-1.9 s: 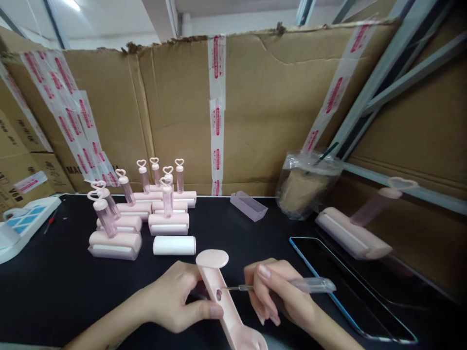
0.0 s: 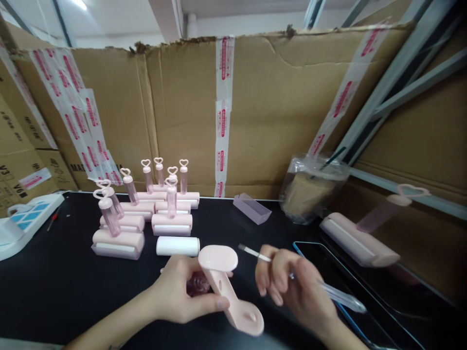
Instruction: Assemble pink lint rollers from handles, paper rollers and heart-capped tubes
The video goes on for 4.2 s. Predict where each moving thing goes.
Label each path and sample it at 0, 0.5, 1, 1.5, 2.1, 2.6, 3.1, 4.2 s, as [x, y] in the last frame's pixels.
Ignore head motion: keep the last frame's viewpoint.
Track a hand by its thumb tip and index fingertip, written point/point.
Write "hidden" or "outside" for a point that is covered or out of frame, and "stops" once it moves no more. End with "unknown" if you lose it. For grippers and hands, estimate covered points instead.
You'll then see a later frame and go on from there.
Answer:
pink roller frame: [228, 290] [222, 275] [245, 224] [246, 227] [248, 225] [245, 228] stops
heart-capped translucent tube: [195, 282] [196, 273] [206, 275] [233, 256] [236, 228] stops
clear-handled screwdriver: [310, 281] [247, 310] [256, 239] [260, 239] [254, 232] [295, 225] [284, 234] [284, 234]
white paper roll: [177, 247] [177, 247] [177, 247] [177, 247] [177, 247] [181, 245] [183, 243] [204, 245]
round pink end cap: hidden hidden hidden [203, 258] [203, 258] [203, 258] [203, 258] [229, 251]
left hand: [227, 300]/[222, 281] [222, 279]/[215, 268] [216, 279]/[227, 270] [257, 270]/[265, 262] [232, 244]/[244, 239] [187, 241]/[193, 231] [182, 247]/[189, 233] [194, 241]/[192, 233]
right hand: [299, 261]/[276, 291] [229, 292]/[227, 264] [253, 237]/[258, 238] [251, 237]/[259, 236] [238, 226]/[248, 235] [294, 221]/[291, 221] [268, 220]/[261, 221] [228, 254]/[226, 240]

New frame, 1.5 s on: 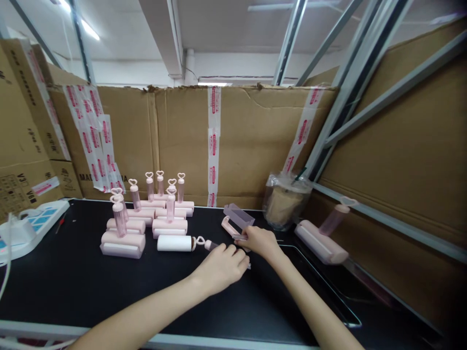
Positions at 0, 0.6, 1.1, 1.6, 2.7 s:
heart-capped translucent tube: [221, 252] [224, 231] stops
clear-handled screwdriver: [242, 237] [237, 232] [266, 226] [256, 231] [256, 231]
white paper roll: [174, 243] [174, 243] [180, 243] [181, 242] [198, 241]
round pink end cap: [193, 243] [193, 243] [193, 243] [193, 243] [216, 239]
left hand: [239, 263]/[246, 258] [222, 245]/[232, 242] [184, 241]/[189, 233] [179, 247]/[186, 235] [190, 238]/[189, 233]
right hand: [238, 241]/[244, 240] [227, 231]/[236, 239] [270, 227]/[268, 227] [250, 225]/[245, 226] [217, 251]/[216, 240]

